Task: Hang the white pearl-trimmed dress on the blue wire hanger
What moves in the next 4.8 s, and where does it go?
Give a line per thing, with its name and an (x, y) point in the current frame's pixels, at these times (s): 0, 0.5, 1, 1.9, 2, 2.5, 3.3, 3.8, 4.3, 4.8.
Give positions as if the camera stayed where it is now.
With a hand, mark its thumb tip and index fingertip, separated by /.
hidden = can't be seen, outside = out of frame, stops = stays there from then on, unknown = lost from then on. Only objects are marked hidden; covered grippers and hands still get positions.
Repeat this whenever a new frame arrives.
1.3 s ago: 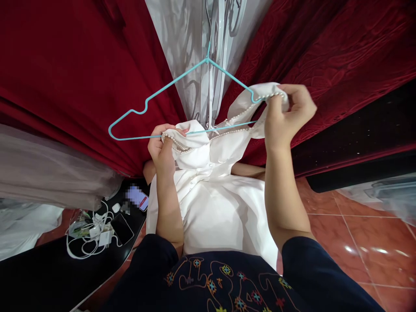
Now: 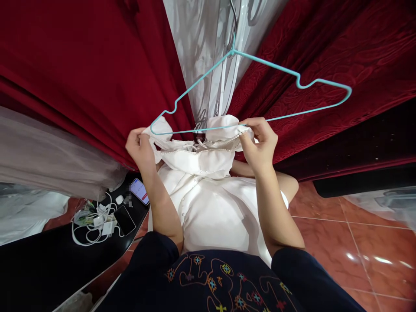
blue wire hanger: (233, 91) (231, 90) (231, 90) (223, 90) (221, 89) (221, 89) (228, 92) (227, 93) (223, 91) (218, 90)
white pearl-trimmed dress: (211, 191) (212, 188) (214, 187) (212, 184) (213, 183) (211, 182) (212, 184) (209, 185) (209, 185) (213, 186)
left hand: (145, 133)/(148, 132) (177, 105)/(170, 100) (195, 123)/(200, 120) (179, 123)/(175, 129) (179, 122)/(174, 128) (182, 123)/(177, 129) (175, 122)/(162, 108) (135, 124)/(131, 123) (182, 126)/(182, 127) (173, 123)/(170, 127)
right hand: (239, 130)/(239, 127) (236, 131)/(235, 129) (234, 134)/(237, 128) (313, 107)/(337, 103) (296, 103)/(313, 96) (239, 129)/(240, 116) (224, 126)/(235, 132) (221, 127)/(233, 132) (223, 129)/(230, 128) (279, 98)/(272, 94)

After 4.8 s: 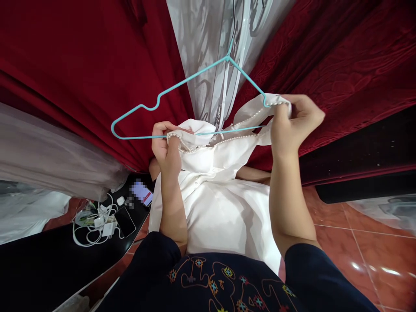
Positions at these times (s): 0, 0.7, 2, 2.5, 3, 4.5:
blue wire hanger: (221, 95) (225, 95) (232, 95) (225, 94) (221, 95) (230, 95)
left hand: (177, 126)/(173, 130) (183, 126)/(179, 128) (202, 123)/(201, 139) (186, 124)/(186, 130) (183, 123)/(181, 130) (154, 112)/(153, 106)
right hand: (280, 103)/(272, 100) (238, 138)/(238, 121) (246, 133)/(243, 134) (258, 138)/(273, 126) (312, 99)/(327, 103) (232, 131)/(234, 133)

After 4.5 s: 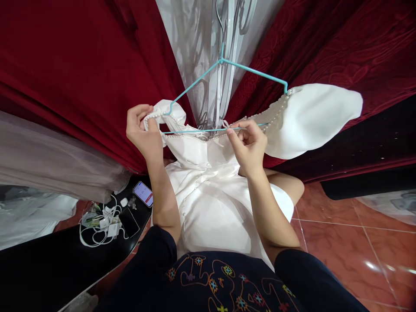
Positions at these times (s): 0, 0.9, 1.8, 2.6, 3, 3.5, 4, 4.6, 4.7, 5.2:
blue wire hanger: (224, 95) (218, 96) (214, 96) (227, 95) (225, 96) (225, 95) (224, 96) (215, 95) stops
left hand: (151, 115)/(149, 110) (185, 134)/(190, 133) (180, 134)/(184, 133) (152, 136)/(151, 133) (145, 113)/(145, 107) (171, 117)/(174, 128) (185, 123)/(194, 129) (176, 120)/(186, 129) stops
right hand: (227, 131)/(230, 132) (233, 131)/(235, 124) (276, 127)/(270, 127) (245, 132)/(242, 131) (238, 135)/(235, 134) (237, 136)/(237, 133) (238, 143)/(242, 133) (322, 102)/(344, 102) (318, 105)/(336, 105) (270, 100)/(295, 98)

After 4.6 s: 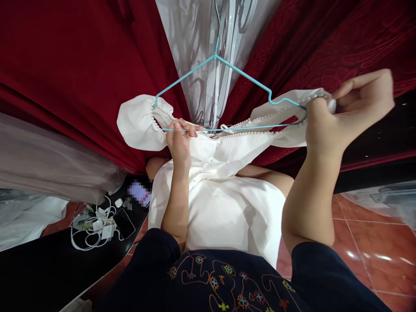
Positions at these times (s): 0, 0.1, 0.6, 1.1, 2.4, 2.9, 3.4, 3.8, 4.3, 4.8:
blue wire hanger: (214, 93) (214, 93) (216, 93) (216, 94) (224, 95) (218, 95) (219, 94) (215, 94) (216, 94) (220, 92)
left hand: (175, 117)/(184, 127) (174, 116)/(183, 127) (176, 118)/(185, 127) (179, 120)/(188, 127) (157, 116)/(161, 113) (162, 135)/(158, 135) (189, 132)/(192, 135) (183, 133)/(187, 135) (180, 133)/(184, 137) (183, 133)/(186, 134)
right hand: (316, 102)/(337, 102) (312, 105)/(330, 105) (269, 99)/(293, 97) (233, 128)/(239, 124) (221, 134)/(224, 135) (214, 133)/(217, 134) (221, 134)/(223, 126) (254, 109)/(275, 86) (305, 101)/(296, 97) (246, 139)/(251, 124)

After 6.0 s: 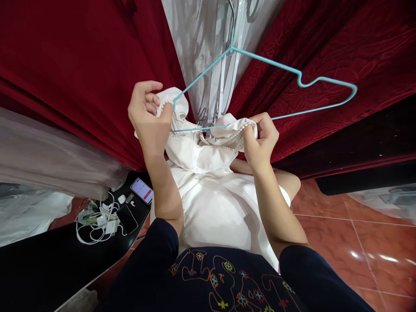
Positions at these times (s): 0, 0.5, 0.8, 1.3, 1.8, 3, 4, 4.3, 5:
blue wire hanger: (233, 88) (229, 88) (229, 87) (219, 87) (219, 88) (225, 89) (219, 87) (216, 88) (224, 87)
left hand: (168, 99)/(161, 89) (202, 136)/(205, 143) (192, 120)/(196, 131) (181, 120)/(184, 132) (181, 121)/(187, 132) (130, 117)/(130, 103) (176, 125)/(183, 127) (172, 125)/(177, 126) (178, 122)/(190, 119)
right hand: (245, 123)/(245, 131) (243, 124)/(243, 131) (247, 130)/(249, 121) (328, 104)/(336, 113) (259, 102)/(268, 122) (229, 123)/(230, 128) (254, 109)/(275, 90) (292, 93)/(284, 92) (241, 131)/(237, 122)

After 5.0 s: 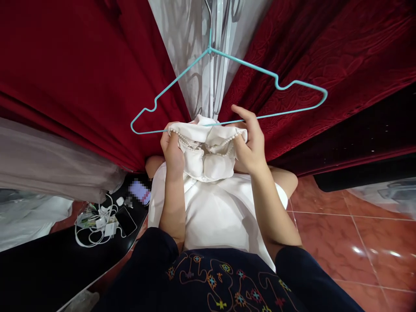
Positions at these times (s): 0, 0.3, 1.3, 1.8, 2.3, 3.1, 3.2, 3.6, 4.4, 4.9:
white pearl-trimmed dress: (211, 188) (209, 187) (210, 186) (210, 186) (209, 185) (206, 183) (203, 183) (207, 183) stops
left hand: (170, 124)/(183, 121) (179, 135)/(177, 133) (197, 135)/(202, 142) (185, 123)/(189, 127) (176, 123)/(181, 127) (175, 123)/(181, 127) (177, 122)/(182, 127) (182, 126)/(191, 129) (146, 118)/(146, 107) (135, 123)/(136, 118)
right hand: (232, 132)/(228, 123) (236, 123)/(235, 129) (234, 124)/(233, 129) (247, 133)/(254, 123) unknown

